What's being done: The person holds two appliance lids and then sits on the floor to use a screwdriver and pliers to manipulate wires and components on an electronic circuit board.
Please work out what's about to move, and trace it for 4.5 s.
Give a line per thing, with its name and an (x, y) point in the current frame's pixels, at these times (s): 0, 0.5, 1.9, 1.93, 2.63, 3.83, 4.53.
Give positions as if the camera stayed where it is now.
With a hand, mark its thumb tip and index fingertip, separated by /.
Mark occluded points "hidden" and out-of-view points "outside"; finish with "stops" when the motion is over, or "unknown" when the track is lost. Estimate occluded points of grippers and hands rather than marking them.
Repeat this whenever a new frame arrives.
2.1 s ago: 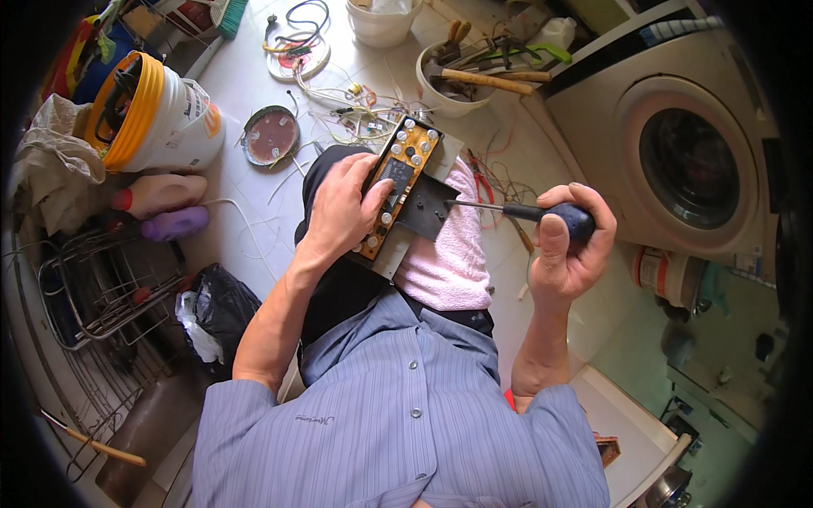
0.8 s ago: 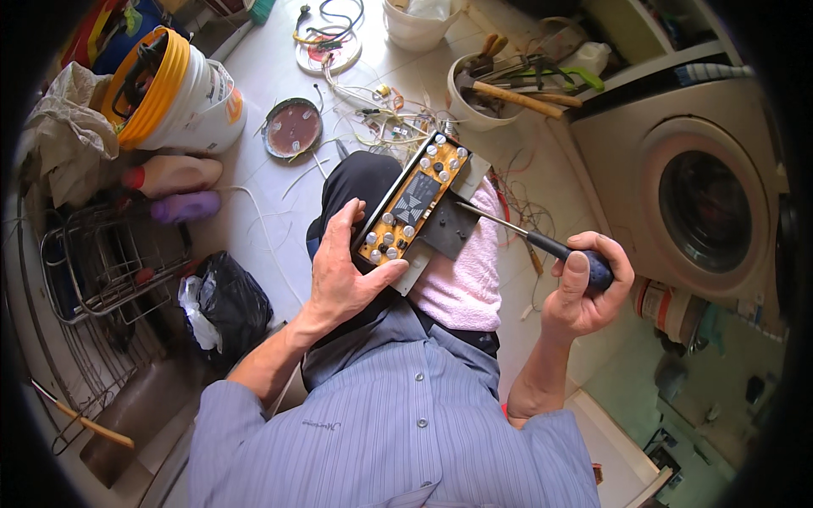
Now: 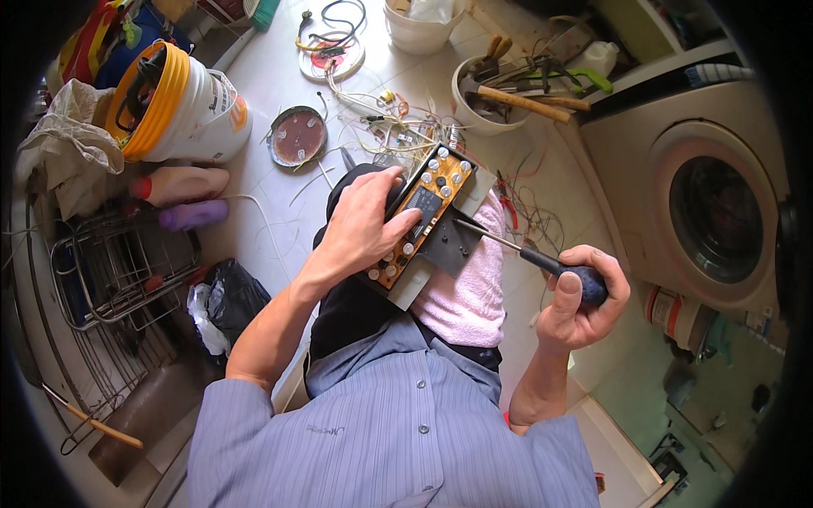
dark-handled screwdriver: (533, 257) (545, 268) (489, 302) (489, 303) (465, 299) (468, 300) hidden
yellow and green circuit board: (420, 213) (417, 227) (447, 256) (448, 256) (449, 254) (426, 265) hidden
black and grey panel housing: (436, 229) (427, 234) (447, 239) (447, 237) (448, 235) (427, 244) (437, 253)
left hand: (412, 212)/(399, 165) (434, 200)/(437, 163) (410, 282)/(414, 264) (411, 283)/(415, 267) (415, 286)/(419, 274) (417, 262)/(437, 238) (442, 296)/(451, 280)
right hand: (563, 277)/(595, 257) (580, 283)/(605, 263) (514, 318)/(562, 290) (511, 319)/(560, 292) (487, 313)/(523, 305) (437, 275)/(442, 277) (390, 305)/(394, 291)

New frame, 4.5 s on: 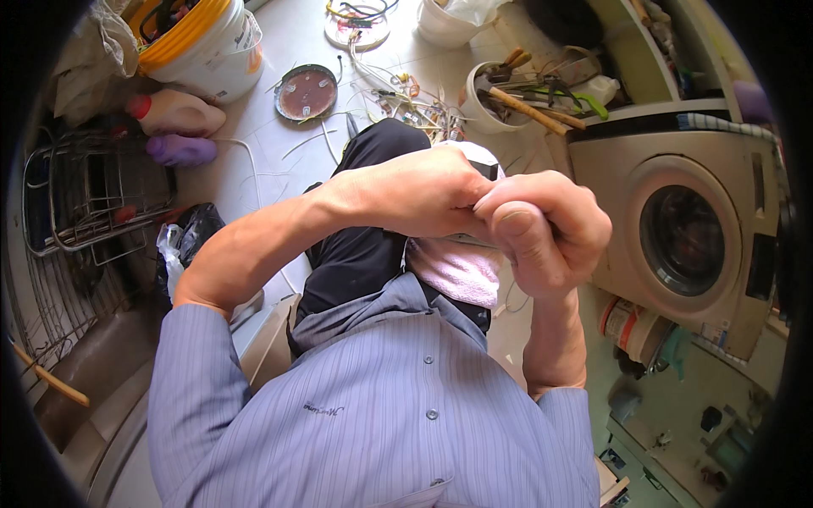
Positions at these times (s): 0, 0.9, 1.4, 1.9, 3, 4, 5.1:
dark-handled screwdriver: hidden (521, 208) (521, 192) (519, 193) (523, 193) (511, 177) (547, 190)
yellow and green circuit board: hidden (455, 228) (459, 225) (458, 223) (461, 220) (465, 219) (465, 215)
black and grey panel housing: (473, 203) (453, 217) (460, 214) (458, 211) (461, 209) (462, 220) (468, 199)
left hand: (486, 234)/(494, 222) (484, 219)/(495, 205) (482, 208)/(486, 198) (471, 211)/(481, 203) (460, 212)/(463, 202) (458, 210)/(462, 194) (450, 198)/(466, 187)
right hand: (500, 202)/(498, 194) (502, 192)/(529, 197) (502, 183)/(527, 182) (506, 188)/(530, 188) (514, 190)/(504, 159) (485, 175)/(484, 145) (559, 178)/(576, 135)

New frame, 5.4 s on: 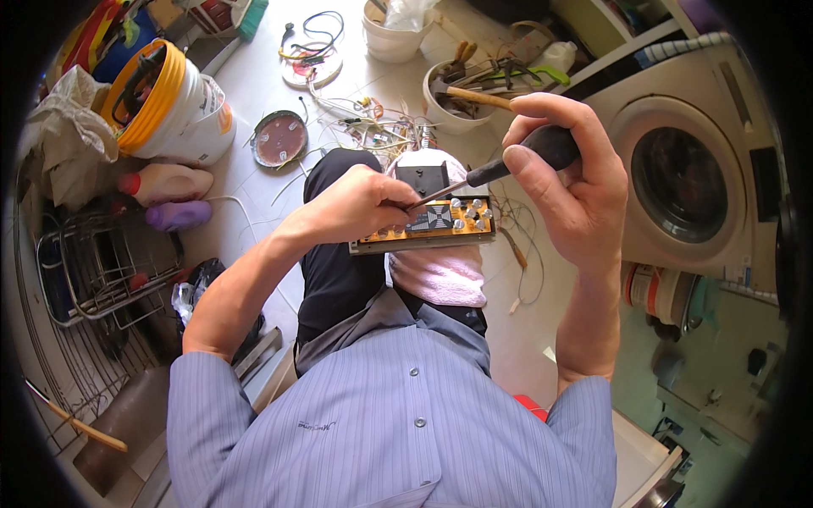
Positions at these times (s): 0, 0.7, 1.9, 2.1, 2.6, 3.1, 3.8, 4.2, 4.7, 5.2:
dark-handled screwdriver: (489, 171) (537, 198) (519, 197) (519, 197) (525, 194) (519, 179) (521, 196) (512, 193) (502, 196) (510, 195)
yellow and green circuit board: (426, 218) (442, 218) (442, 222) (442, 223) (441, 225) (437, 224) (431, 228) stops
black and grey panel housing: (423, 204) (431, 205) (428, 206) (428, 206) (428, 205) (426, 205) (428, 217) stops
left hand: (403, 221)/(415, 211) (441, 217)/(464, 212) (444, 217)/(459, 213) (449, 220)/(459, 214) (453, 218)/(459, 212) (451, 210)/(458, 206) (481, 217)/(486, 210) (485, 217)/(483, 206) (479, 216)/(474, 200) (477, 211)/(480, 200)
right hand: (516, 153)/(524, 106) (547, 185)/(559, 162) (526, 186)/(540, 168) (525, 186)/(539, 167) (522, 181)/(532, 166) (513, 163)/(532, 159) (500, 194)/(513, 181) (488, 177)/(533, 174) (492, 185)/(520, 179) (515, 167)/(534, 172)

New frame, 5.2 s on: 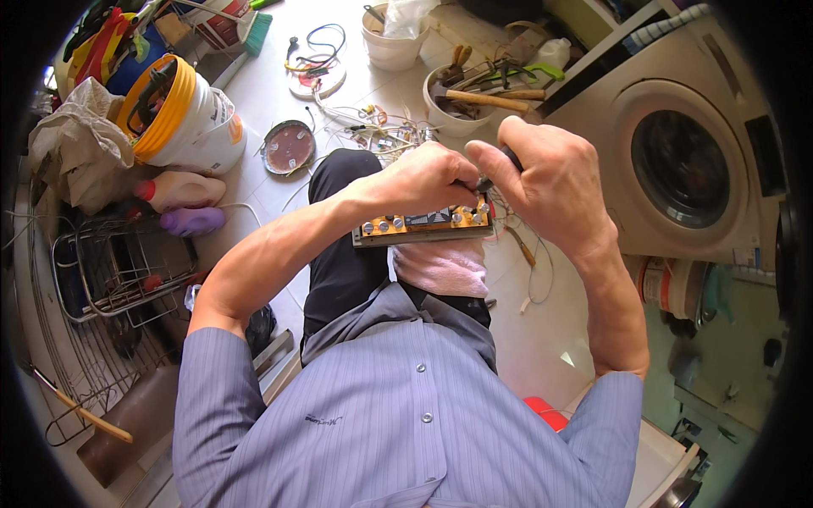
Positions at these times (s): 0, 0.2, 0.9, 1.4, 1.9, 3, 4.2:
dark-handled screwdriver: (493, 175) (494, 178) (502, 165) (501, 165) (498, 154) (500, 168) (517, 203)
black and grey panel housing: (423, 212) (423, 213) (422, 210) (424, 206) (422, 205) (423, 205) (428, 194)
left hand: (471, 200)/(474, 190) (469, 205)/(475, 194) (473, 208)/(467, 198) (468, 212)/(463, 201) (462, 212)/(466, 203) (434, 209)/(448, 201) (396, 176)/(412, 176)
right hand: (496, 148)/(515, 152) (500, 165)/(508, 158) (487, 164)/(510, 158) (479, 165)/(495, 154) (486, 149)/(497, 139) (506, 166)/(495, 146) (522, 196)/(516, 190)

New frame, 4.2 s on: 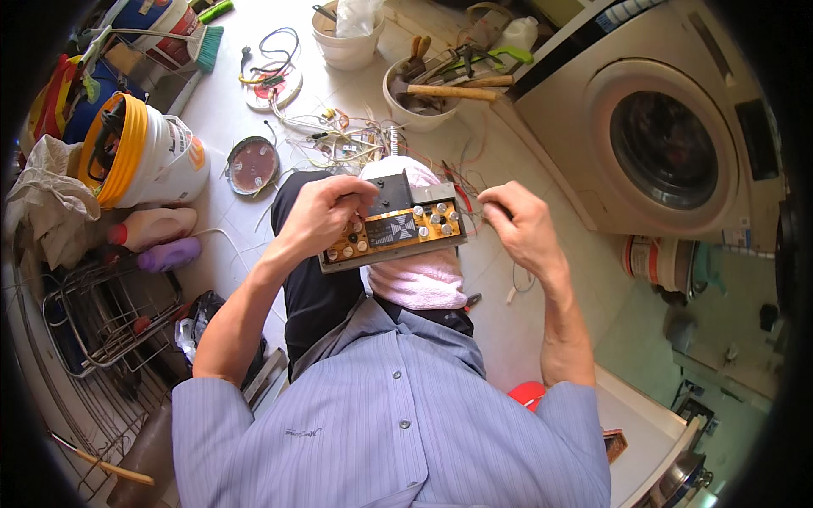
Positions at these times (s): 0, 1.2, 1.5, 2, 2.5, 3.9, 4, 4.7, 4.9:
dark-handled screwdriver: (486, 212) (475, 238) (476, 240) (475, 243) (469, 241) (499, 226) (501, 223) hidden hidden
yellow and green circuit board: (394, 230) (384, 233) (385, 231) (389, 229) (389, 212) (279, 186) (283, 182) (364, 170) (358, 176)
black and grey panel housing: (391, 213) (379, 215) (375, 214) (380, 213) (391, 231) (368, 227) (367, 227) (352, 240) (352, 240)
left hand: (355, 199)/(372, 195) (297, 208)/(306, 200) (305, 206)/(300, 193) (380, 251)/(385, 209) (377, 220)/(374, 205) (270, 147)/(297, 136) (278, 146)/(302, 134) (342, 146)/(394, 123) (347, 165)/(386, 135)
right hand: (491, 204)/(485, 198) (449, 200)/(443, 206) (446, 199)/(446, 210) (444, 201)/(440, 212) (448, 198)/(442, 220) (416, 211)/(429, 206) (416, 209)/(430, 203) (383, 219)/(387, 214) (398, 212)/(399, 209)

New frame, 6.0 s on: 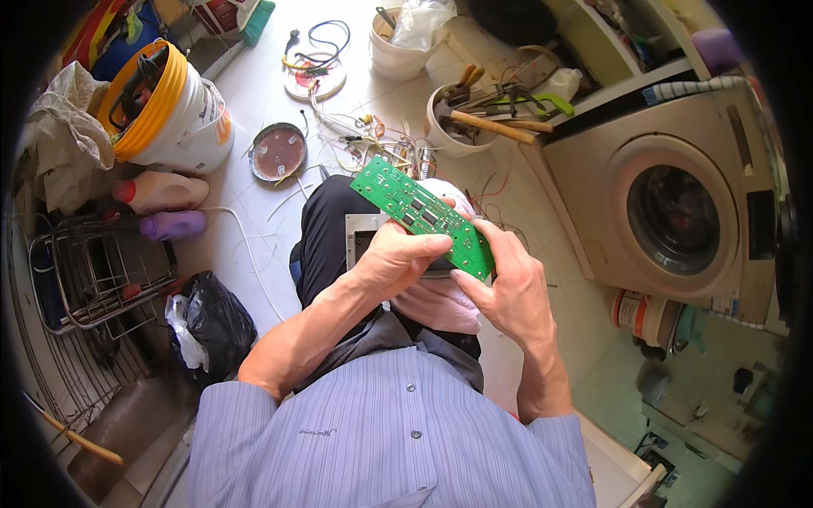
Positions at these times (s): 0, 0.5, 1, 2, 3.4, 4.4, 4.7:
yellow and green circuit board: (423, 216) (432, 228) (479, 207) (484, 237) (483, 240) stops
left hand: (446, 238)/(452, 201) (454, 258)/(464, 218) (470, 257)/(480, 224) (462, 234)/(467, 246) (450, 228)/(458, 243) stops
right hand: (461, 275)/(481, 220) (469, 289)/(491, 239) (511, 261)/(502, 259) (541, 256)/(511, 272) (556, 247)/(515, 272) (530, 263)/(516, 276) (526, 265)/(515, 279)

